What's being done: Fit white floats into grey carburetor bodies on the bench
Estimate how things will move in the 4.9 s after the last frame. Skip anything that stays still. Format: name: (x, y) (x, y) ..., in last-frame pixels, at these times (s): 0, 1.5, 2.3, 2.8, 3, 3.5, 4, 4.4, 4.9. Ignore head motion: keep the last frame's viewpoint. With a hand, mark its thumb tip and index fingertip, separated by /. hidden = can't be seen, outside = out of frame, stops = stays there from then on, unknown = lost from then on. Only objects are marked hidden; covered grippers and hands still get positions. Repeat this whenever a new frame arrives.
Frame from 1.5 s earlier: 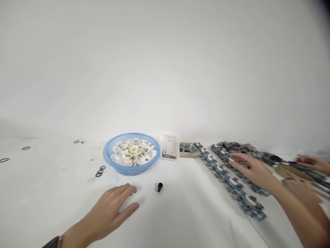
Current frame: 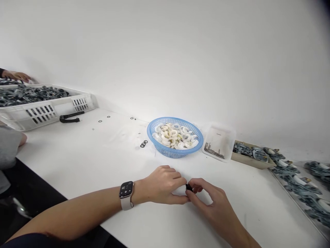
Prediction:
left hand: (188, 195)/(179, 188) (187, 194)/(183, 189) (185, 194)/(185, 190) (184, 193)/(185, 190) (186, 194)/(184, 191) (184, 194)/(183, 192) (184, 193)/(183, 191) (176, 194)/(174, 181) (123, 128)/(121, 125)

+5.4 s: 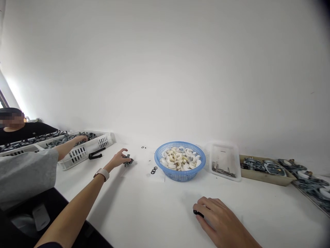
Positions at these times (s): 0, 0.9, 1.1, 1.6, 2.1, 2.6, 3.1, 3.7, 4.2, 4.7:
grey carburetor body: (127, 161) (191, 209) (192, 211) (191, 211) (184, 211) (178, 211) stops
white float: hidden hidden hidden hidden hidden hidden (170, 158) (177, 165) (173, 189) (182, 208)
left hand: (130, 155)/(130, 154) (184, 193)/(186, 189) (185, 197)/(187, 191) (181, 242)/(190, 192) (181, 235)/(191, 193) outside/(193, 201) (176, 238)/(192, 201) (177, 191)/(182, 186) (176, 194)/(178, 194) (180, 219)/(181, 206)
right hand: (202, 212)/(196, 216) (201, 216)/(187, 204) (202, 222)/(188, 209) (197, 230)/(191, 199) (195, 240)/(192, 206) (198, 170)/(198, 170) (174, 163)/(168, 157) (178, 171)/(175, 160) (175, 198)/(176, 183) (221, 162)/(223, 160)

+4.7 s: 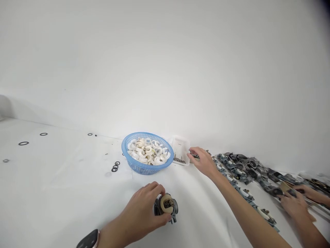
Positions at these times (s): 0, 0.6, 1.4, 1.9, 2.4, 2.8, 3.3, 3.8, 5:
grey carburetor body: (167, 208) (167, 206) (168, 206) (169, 205) (171, 205) (171, 205) (172, 205) (173, 205) (176, 205)
thin metal pin: hidden hidden hidden (180, 180) (171, 193) (172, 193) (172, 193) (172, 194) hidden
left hand: (166, 214)/(164, 201) (167, 214)/(162, 202) (166, 213)/(163, 202) (165, 213)/(164, 202) (169, 211)/(165, 201) (170, 210)/(165, 201) (169, 209)/(167, 202) stops
right hand: (189, 154)/(189, 152) (175, 159)/(176, 156) (176, 157)/(177, 154) (179, 179)/(179, 177) (172, 193)/(171, 192) (172, 191)/(170, 192) (173, 191)/(171, 193) (173, 191)/(170, 192) (178, 206)/(171, 196)

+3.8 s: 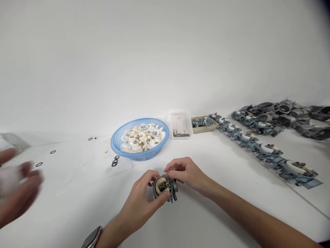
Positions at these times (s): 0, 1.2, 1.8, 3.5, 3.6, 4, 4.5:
grey carburetor body: (166, 188) (167, 188) (167, 188) (295, 145) (293, 143) (284, 137) (283, 138)
white float: (162, 186) (162, 185) (162, 185) (295, 141) (293, 139) (285, 132) hidden
left hand: (166, 191)/(162, 183) (165, 190)/(163, 184) (165, 189)/(162, 185) (158, 194)/(158, 181) (157, 192)/(156, 179) (158, 191)/(157, 179) (160, 199)/(160, 182)
right hand: (166, 173)/(165, 174) (169, 189)/(164, 179) (170, 189)/(166, 182) (290, 141)/(292, 138) unknown

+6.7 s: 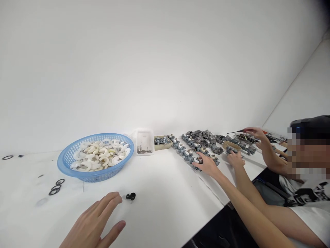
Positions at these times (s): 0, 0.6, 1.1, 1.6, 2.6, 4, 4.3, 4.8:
small black plastic part: (131, 196) (131, 196) (131, 196) (131, 196) (126, 200) (120, 202) (120, 201) (122, 203)
grey carburetor with white float: (198, 164) (227, 172) (225, 169) (220, 169) stops
left hand: (121, 222)/(122, 200) (125, 230)/(126, 205) (124, 228)/(126, 204) (125, 228)/(127, 207) (124, 214)/(116, 203) (117, 208)/(115, 213) (116, 207)/(114, 214) (116, 208)/(115, 217)
right hand: (193, 161)/(196, 152) (221, 167)/(223, 164) (219, 158)/(223, 162) (204, 149)/(202, 153) (131, 201)/(125, 202) (126, 203)/(124, 208) (126, 203)/(126, 208) (127, 206)/(126, 208)

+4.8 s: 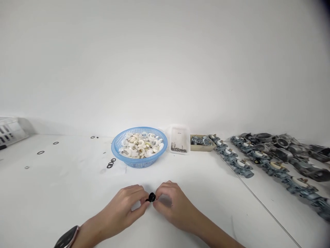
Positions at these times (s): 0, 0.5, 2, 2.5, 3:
grey carburetor body: hidden hidden (33, 161) (37, 158) (94, 157)
left hand: (146, 200)/(144, 208) (144, 198)/(145, 199) (44, 148)/(38, 145) (39, 154)/(32, 150) (89, 164)/(94, 147)
right hand: (156, 203)/(155, 204) (161, 183)/(163, 193) (161, 198)/(163, 204) unknown

